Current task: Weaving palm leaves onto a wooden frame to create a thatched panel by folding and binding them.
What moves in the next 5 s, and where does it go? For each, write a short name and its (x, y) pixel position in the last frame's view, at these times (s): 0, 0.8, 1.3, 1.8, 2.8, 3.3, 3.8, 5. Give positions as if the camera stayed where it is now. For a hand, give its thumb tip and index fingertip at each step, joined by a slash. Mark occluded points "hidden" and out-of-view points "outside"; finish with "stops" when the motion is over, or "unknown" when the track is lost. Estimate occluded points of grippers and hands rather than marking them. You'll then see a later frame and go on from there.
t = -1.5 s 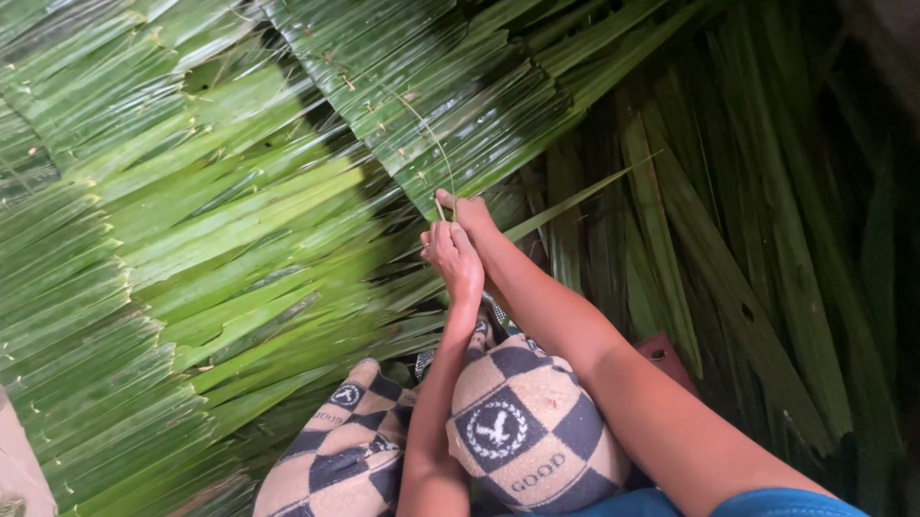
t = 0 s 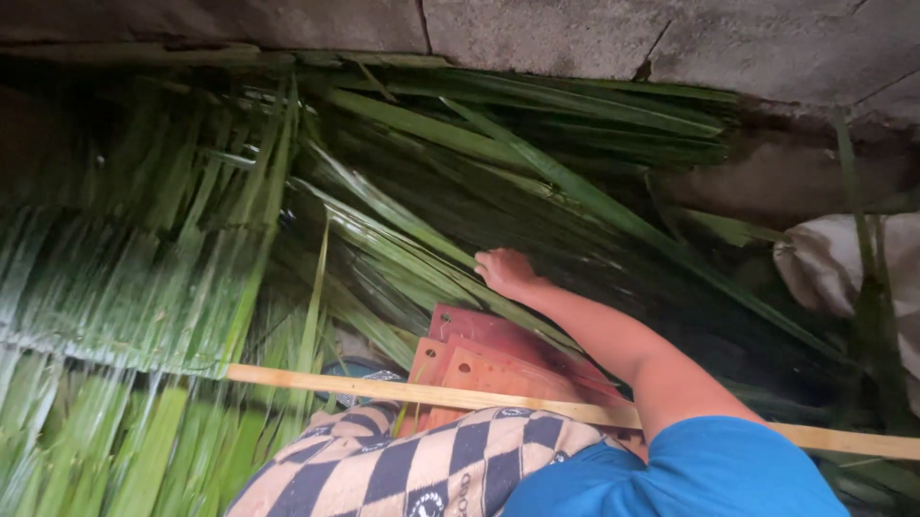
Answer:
pair of long green palm leaves: (410, 230) (257, 278) (182, 368) (124, 505) (145, 382) (149, 381) (177, 384) (236, 375)
left hand: (163, 419)/(163, 375) (284, 284)/(283, 293) outside outside (112, 429)/(95, 395) (136, 423)/(116, 390) (156, 444)/(156, 428) (206, 401)/(213, 400)
right hand: (480, 271)/(482, 268) (439, 224)/(444, 226) (369, 359)/(374, 338) (318, 386)/(298, 389) (166, 400)/(167, 383) (141, 428)/(141, 402) (150, 373)/(151, 328) (247, 333)/(262, 324)

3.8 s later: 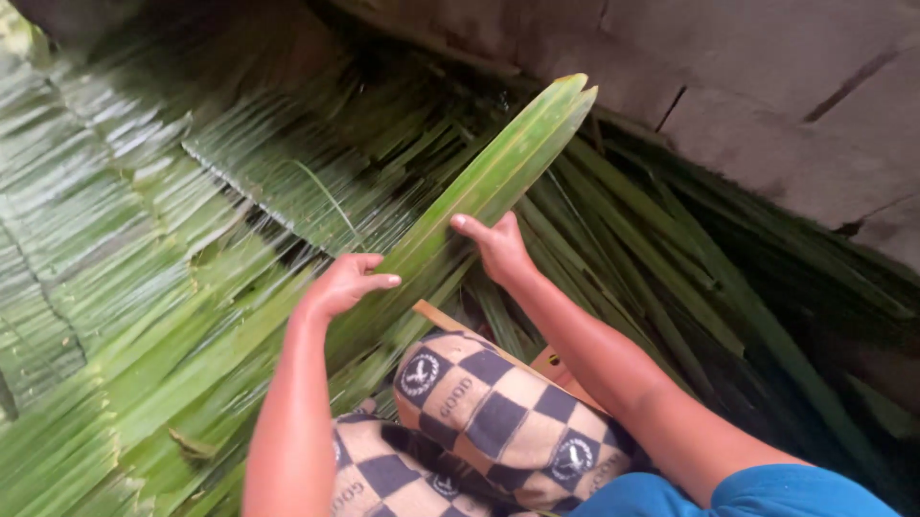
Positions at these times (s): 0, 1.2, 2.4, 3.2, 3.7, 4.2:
pair of long green palm leaves: (438, 244) (393, 287) (393, 291) (399, 281) (390, 288) (408, 264)
left hand: (389, 280)/(387, 271) (371, 290)/(370, 295) (376, 289)/(373, 297) (376, 258)/(367, 252) (396, 272)/(372, 292) (405, 264)/(397, 267)
right hand: (448, 221)/(460, 194) (414, 262)/(424, 263) (419, 267)/(431, 270) (400, 267)/(411, 266) (404, 278)/(416, 280) (414, 268)/(423, 270)

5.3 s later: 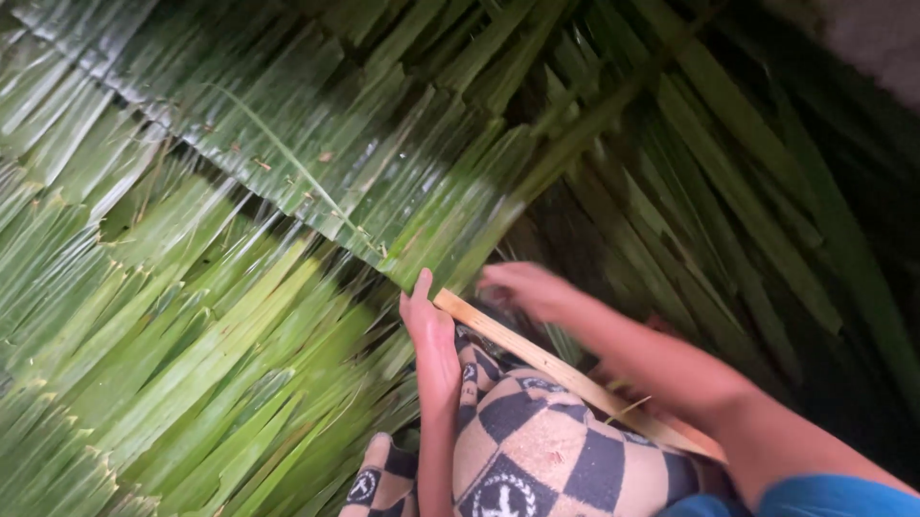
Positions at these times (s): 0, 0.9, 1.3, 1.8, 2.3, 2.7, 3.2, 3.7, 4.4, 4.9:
pair of long green palm leaves: (482, 237) (494, 225) (447, 206) (435, 201) (493, 217) (469, 230) (459, 223) (461, 223) (470, 217) (468, 215)
wooden slat with thatched leaf panel: (457, 307) (455, 306) (434, 286) (425, 282) (479, 323) (461, 319) (456, 313) stops
left hand: (429, 267)/(417, 266) (411, 290)/(413, 284) (394, 261)/(399, 257) (379, 248)/(376, 255) (426, 275)/(422, 273) (413, 270)/(407, 271) (400, 273)/(402, 274) (279, 333)/(304, 329) (360, 258)/(392, 253) (408, 254)/(397, 252)
right hand: (486, 268)/(486, 275) (448, 261)/(458, 258) (419, 233)/(426, 237) (413, 213)/(429, 218) (452, 251)/(469, 238) (415, 272)/(425, 261) (421, 256)/(433, 240) (421, 258)/(438, 238) (427, 252)/(444, 236) (428, 252)/(444, 237)

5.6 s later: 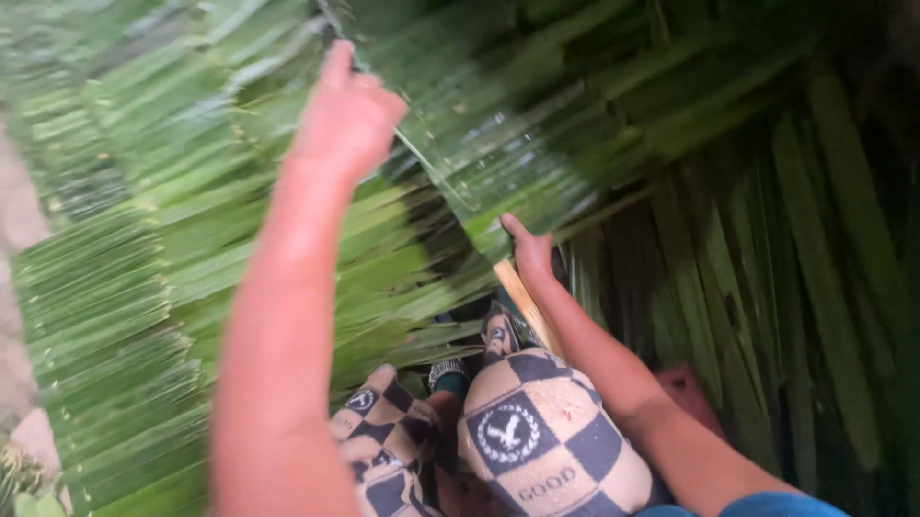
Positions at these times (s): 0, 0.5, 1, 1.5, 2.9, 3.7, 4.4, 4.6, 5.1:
thin green binding strip: (414, 151) (105, 321) (252, 57) (607, 43) (513, 389) outside (383, 11) (522, 43) (428, 27)
left hand: (373, 115)/(382, 125) (236, 216)/(266, 236) (371, 191)/(392, 192) (460, 200)/(460, 197) (504, 204)/(507, 203) (500, 208)/(501, 203) (504, 209)/(509, 206) stops

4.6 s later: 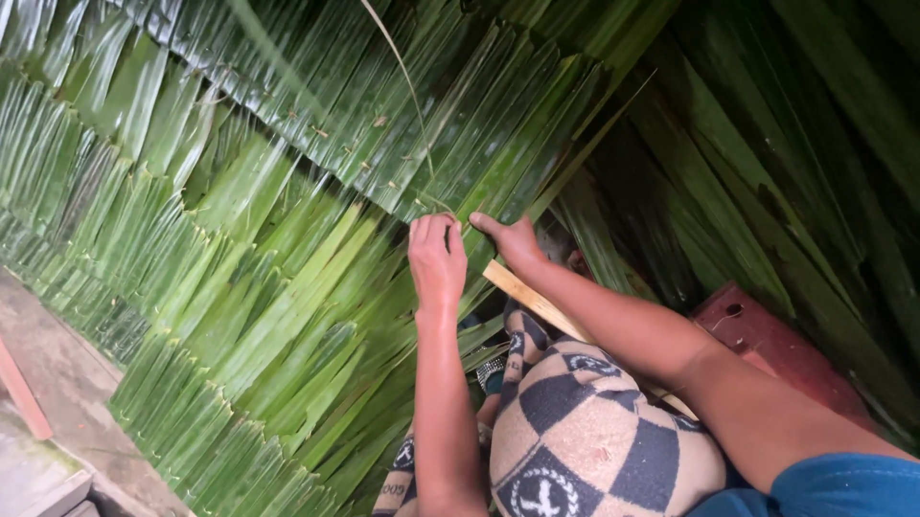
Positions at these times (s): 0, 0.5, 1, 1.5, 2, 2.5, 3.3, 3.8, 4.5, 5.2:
thin green binding strip: (388, 43) (277, 86) (237, 27) (289, 106) (314, 165) (302, 153) (296, 161) (293, 149) (306, 178) outside
left hand: (452, 229)/(457, 229) (456, 230)/(458, 235) (450, 262)/(442, 248) (478, 253)/(478, 245) (487, 252)/(494, 246) (478, 253)/(484, 249) (475, 248)/(477, 245) (463, 249)/(463, 248) (443, 258)/(438, 259) (417, 398)/(414, 420)
right hand: (468, 219)/(487, 203) (464, 216)/(484, 208) (470, 238)/(475, 224) (461, 235)/(481, 218) (478, 216)/(497, 194) (478, 220)/(499, 198) (479, 215)/(498, 195) (477, 217)/(497, 196) stops

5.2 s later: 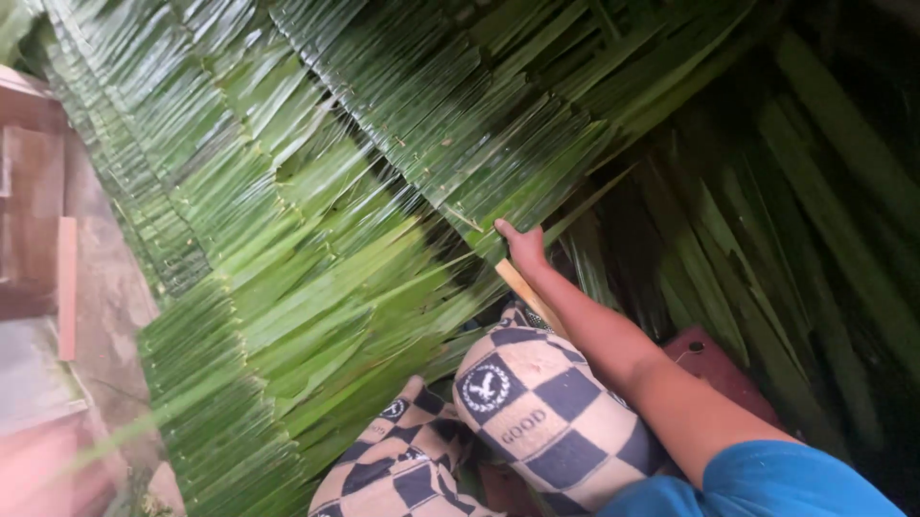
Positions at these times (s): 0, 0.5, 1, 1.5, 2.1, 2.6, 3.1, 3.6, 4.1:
pair of long green palm leaves: (539, 194) (538, 197) (518, 178) (517, 170) (499, 195) (499, 178) (511, 175) (519, 181) (514, 205)
thin green binding strip: (216, 381) (380, 229) (442, 217) (421, 257) (463, 110) (440, 86) (445, 96) (448, 100) (572, 18)
wooden slat with thatched leaf panel: (513, 279) (502, 276) (501, 275) (495, 257) (494, 237) (497, 233) (503, 234) (510, 244) (506, 241)
left hand: (416, 288)/(409, 303) (471, 272)/(456, 254) (489, 243)/(494, 251) (501, 270)/(487, 255) (463, 228)/(477, 238) (464, 235)/(477, 240) (476, 240)/(486, 241) (475, 239)/(486, 240) (203, 352)/(208, 317)
right hand: (496, 222)/(513, 214) (489, 219)/(506, 211) (476, 198)/(492, 192) (477, 197)/(496, 190) (426, 229)/(449, 231) (441, 223)/(459, 227) (466, 213)/(483, 222) (480, 213)/(501, 222) (798, 273)/(852, 258)

